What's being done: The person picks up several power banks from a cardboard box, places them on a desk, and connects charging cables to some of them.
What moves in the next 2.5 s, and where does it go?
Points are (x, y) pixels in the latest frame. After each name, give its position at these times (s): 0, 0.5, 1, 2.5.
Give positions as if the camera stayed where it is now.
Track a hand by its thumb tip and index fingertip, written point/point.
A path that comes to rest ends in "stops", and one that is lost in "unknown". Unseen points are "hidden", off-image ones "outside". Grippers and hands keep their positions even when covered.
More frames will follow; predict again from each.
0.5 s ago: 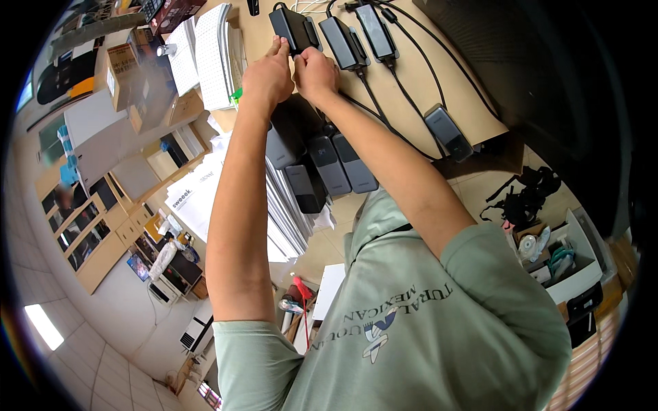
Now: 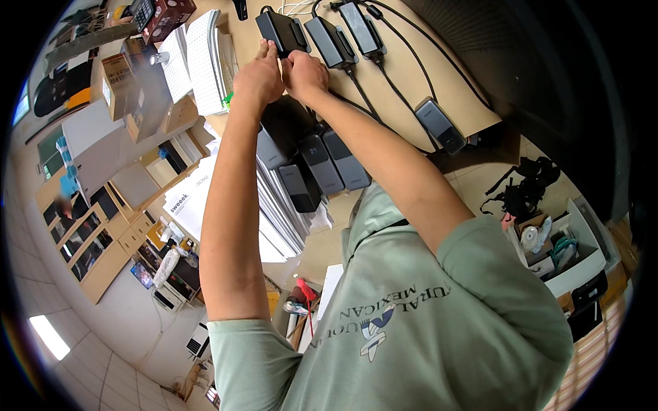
grey power bank: (321, 164) (321, 164) (328, 155) (341, 112)
grey power bank: (347, 161) (347, 161) (354, 151) (364, 112)
left hand: (269, 75)/(272, 43) (301, 137)/(295, 118) (331, 175)/(351, 161) (354, 199)/(363, 198)
right hand: (283, 65)/(288, 71) (317, 112)/(314, 101) (309, 141)/(321, 122) (436, 200)/(428, 189)

